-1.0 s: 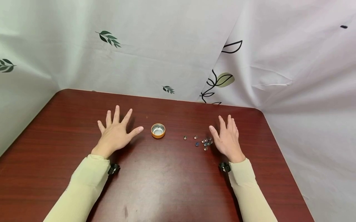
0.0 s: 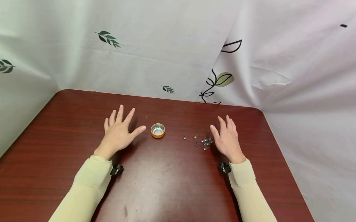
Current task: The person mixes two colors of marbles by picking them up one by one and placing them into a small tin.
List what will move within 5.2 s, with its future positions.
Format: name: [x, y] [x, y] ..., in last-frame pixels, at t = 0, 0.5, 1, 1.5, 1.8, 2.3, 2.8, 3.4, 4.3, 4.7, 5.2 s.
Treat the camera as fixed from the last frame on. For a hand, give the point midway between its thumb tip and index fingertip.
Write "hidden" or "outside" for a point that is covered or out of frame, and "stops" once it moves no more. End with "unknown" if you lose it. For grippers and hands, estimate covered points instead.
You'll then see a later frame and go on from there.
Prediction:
right hand: [214, 122] [215, 124] [214, 125] [214, 127] [213, 128] [213, 133] [211, 138] [211, 141] stops

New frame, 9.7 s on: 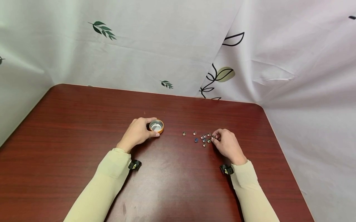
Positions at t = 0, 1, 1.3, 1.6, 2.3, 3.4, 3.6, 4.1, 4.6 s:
small silver thumbtack: [212, 137] [213, 137] [213, 137] [213, 137] [214, 137] [208, 133] [204, 132] [197, 129] [185, 127]
right hand: [211, 139] [212, 139] [212, 139] [212, 139] [213, 139] [207, 135] [203, 134] [194, 132] [184, 130]

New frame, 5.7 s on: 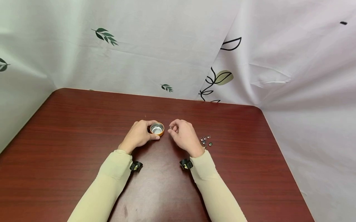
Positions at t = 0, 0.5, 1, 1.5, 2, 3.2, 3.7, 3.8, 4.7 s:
small silver thumbtack: [170, 128] [164, 128] [161, 128] [159, 128] [158, 128] hidden hidden hidden hidden
right hand: [166, 130] [160, 130] [157, 129] [156, 130] [155, 130] [158, 129] [163, 129] [164, 129] [185, 133]

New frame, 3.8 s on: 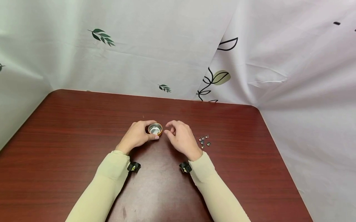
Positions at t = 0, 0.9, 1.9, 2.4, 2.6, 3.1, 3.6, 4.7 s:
right hand: [163, 130] [183, 133] [200, 138] [207, 142] [208, 143] stops

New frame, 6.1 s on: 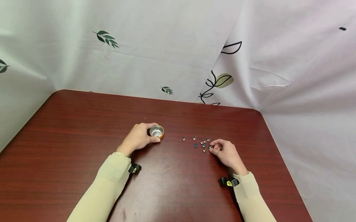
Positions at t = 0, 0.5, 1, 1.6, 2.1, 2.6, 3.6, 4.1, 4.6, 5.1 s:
small silver thumbtack: [211, 146] [211, 146] [211, 145] [212, 142] [209, 138] [202, 135] [186, 131] [180, 130] [173, 130] [167, 130]
right hand: [209, 149] [209, 149] [209, 148] [210, 145] [207, 142] [199, 138] [183, 134] [175, 132] [169, 132] [162, 132]

